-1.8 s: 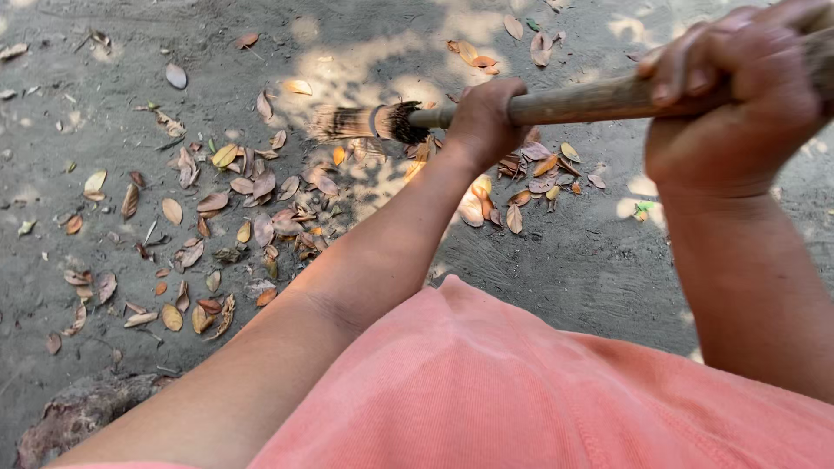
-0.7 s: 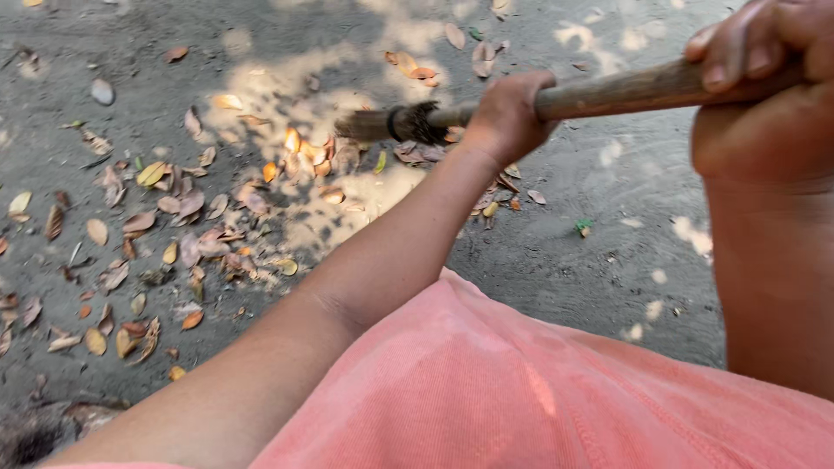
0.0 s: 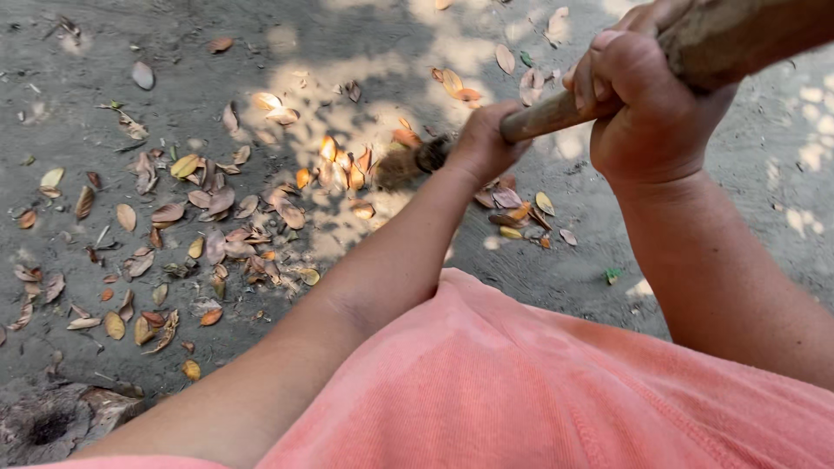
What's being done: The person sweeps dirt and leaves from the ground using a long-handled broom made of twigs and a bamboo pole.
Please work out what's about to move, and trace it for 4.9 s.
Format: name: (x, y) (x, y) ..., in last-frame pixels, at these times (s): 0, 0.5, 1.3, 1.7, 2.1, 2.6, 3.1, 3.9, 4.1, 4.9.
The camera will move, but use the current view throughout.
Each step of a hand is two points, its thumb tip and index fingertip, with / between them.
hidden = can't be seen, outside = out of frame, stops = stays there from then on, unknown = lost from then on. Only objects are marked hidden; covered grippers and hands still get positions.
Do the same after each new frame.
twig broom with bamboo handle: (537, 120) (582, 116) (719, 160) (796, 187) (712, 103) outside outside outside outside (765, 3)
left hand: (530, 139)/(523, 129) (577, 149)/(567, 140) (694, 178)/(690, 162) (778, 222)/(773, 199) (660, 112)/(655, 101) outside (810, 146)/(803, 138) (773, 131)/(769, 116) (797, 102)/(795, 83) (718, 32)/(711, 19)
right hand: (617, 44)/(632, 79) outside/(691, 6) outside outside outside outside outside outside outside outside

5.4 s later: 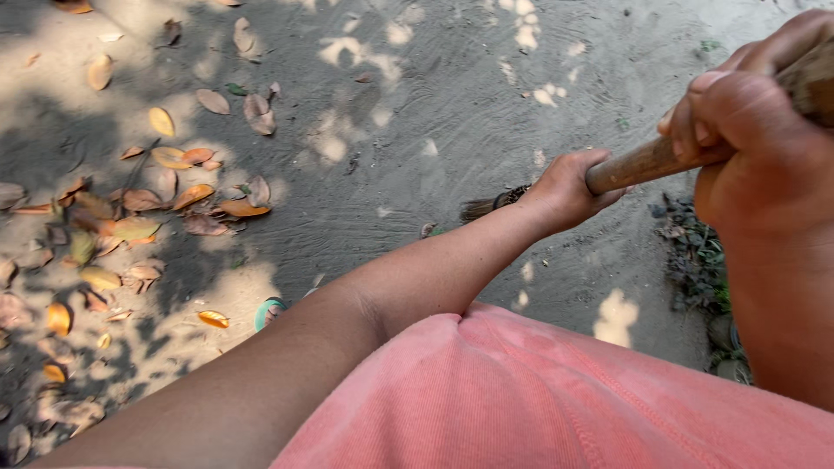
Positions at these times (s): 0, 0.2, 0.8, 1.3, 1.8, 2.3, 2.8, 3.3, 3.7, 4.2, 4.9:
twig broom with bamboo handle: (622, 171) (575, 164) (364, 39) outside outside outside outside outside outside outside outside
left hand: (625, 193)/(609, 178) (586, 185)/(575, 171) (393, 66)/(379, 64) outside (105, 43)/(102, 41) outside outside outside outside outside outside
right hand: (720, 84)/(742, 108) (618, 86)/(639, 90) outside outside outside outside outside outside outside outside outside

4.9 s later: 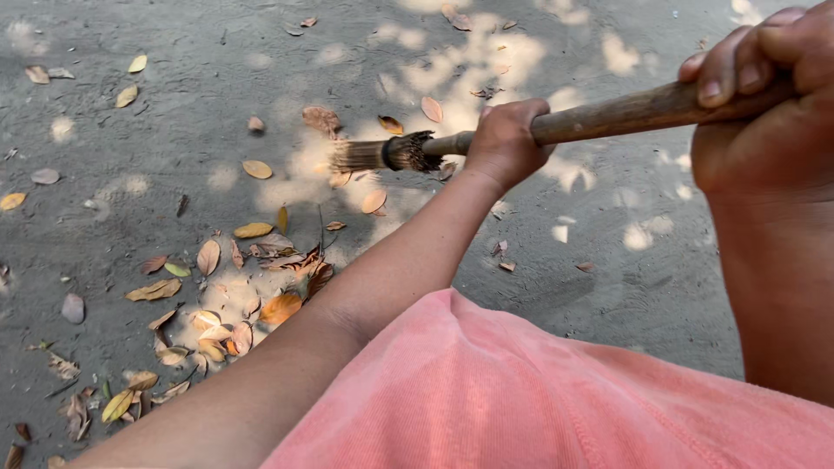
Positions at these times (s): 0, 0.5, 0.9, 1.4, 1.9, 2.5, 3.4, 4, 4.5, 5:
twig broom with bamboo handle: (571, 124) (584, 160) (578, 125) (700, 105) (780, 51) outside outside outside outside outside
left hand: (557, 132)/(546, 139) (584, 195)/(574, 193) (553, 134)/(552, 128) (677, 151)/(669, 143) (743, 94)/(738, 84) outside outside outside outside outside
right hand: (781, 49)/(784, 85) (623, 62)/(641, 73) (770, 74)/(773, 108) outside/(821, 4) outside outside outside outside outside outside

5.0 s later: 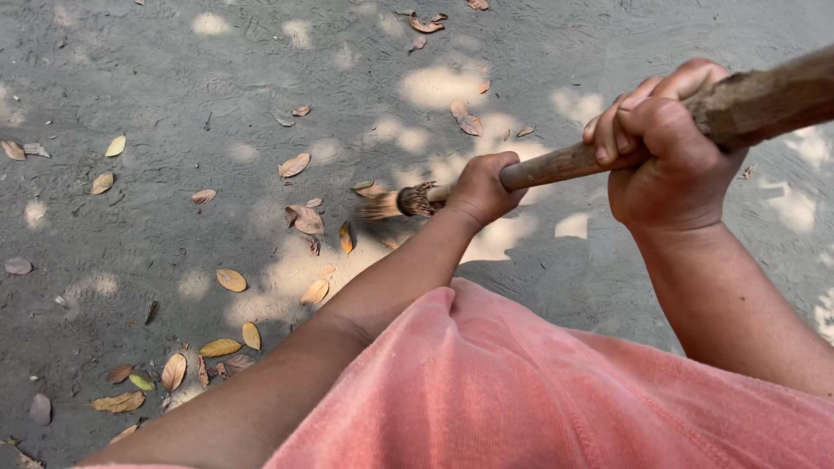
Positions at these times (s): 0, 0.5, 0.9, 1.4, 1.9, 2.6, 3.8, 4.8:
twig broom with bamboo handle: (538, 171) (518, 152) (577, 137) outside (744, 71) outside outside outside
left hand: (530, 182)/(520, 178) (529, 179)/(523, 171) (548, 149)/(543, 139) (796, 184)/(789, 176) (694, 98)/(692, 80) (700, 25)/(700, 12) outside outside
right hand: (642, 99)/(658, 122) (550, 48)/(562, 50) (782, 62)/(788, 101) outside outside outside outside outside

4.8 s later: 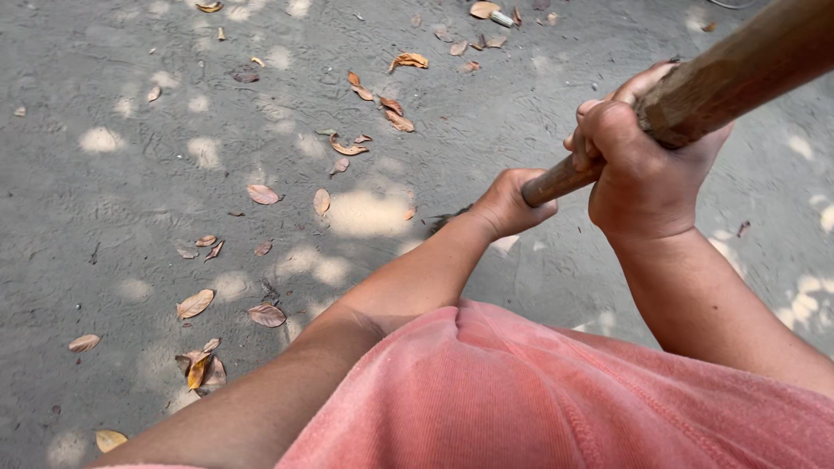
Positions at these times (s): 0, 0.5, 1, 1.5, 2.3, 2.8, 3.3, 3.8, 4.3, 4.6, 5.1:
twig broom with bamboo handle: (556, 180) (575, 68) (439, 13) outside outside outside outside outside outside outside outside
left hand: (553, 205)/(548, 198) (567, 103)/(561, 90) (452, 58)/(443, 50) (415, 49)/(410, 46) (377, 53)/(374, 51) (470, 22)/(470, 9) outside outside outside outside outside
right hand: (609, 105)/(624, 118) outside outside outside outside outside outside outside outside outside outside

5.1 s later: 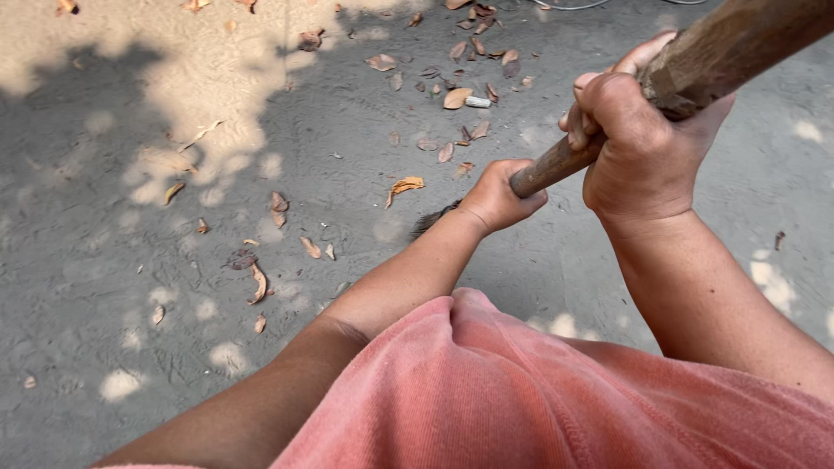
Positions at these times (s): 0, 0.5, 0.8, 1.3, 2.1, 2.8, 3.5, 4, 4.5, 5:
twig broom with bamboo handle: (546, 168) (586, 145) (720, 115) (612, 47) outside outside outside outside outside outside
left hand: (545, 196)/(538, 188) (567, 163)/(563, 145) (702, 154)/(696, 145) (581, 80)/(576, 66) outside outside outside outside outside outside
right hand: (611, 85)/(621, 94) (768, 105)/(767, 123) outside outside outside outside outside outside outside outside

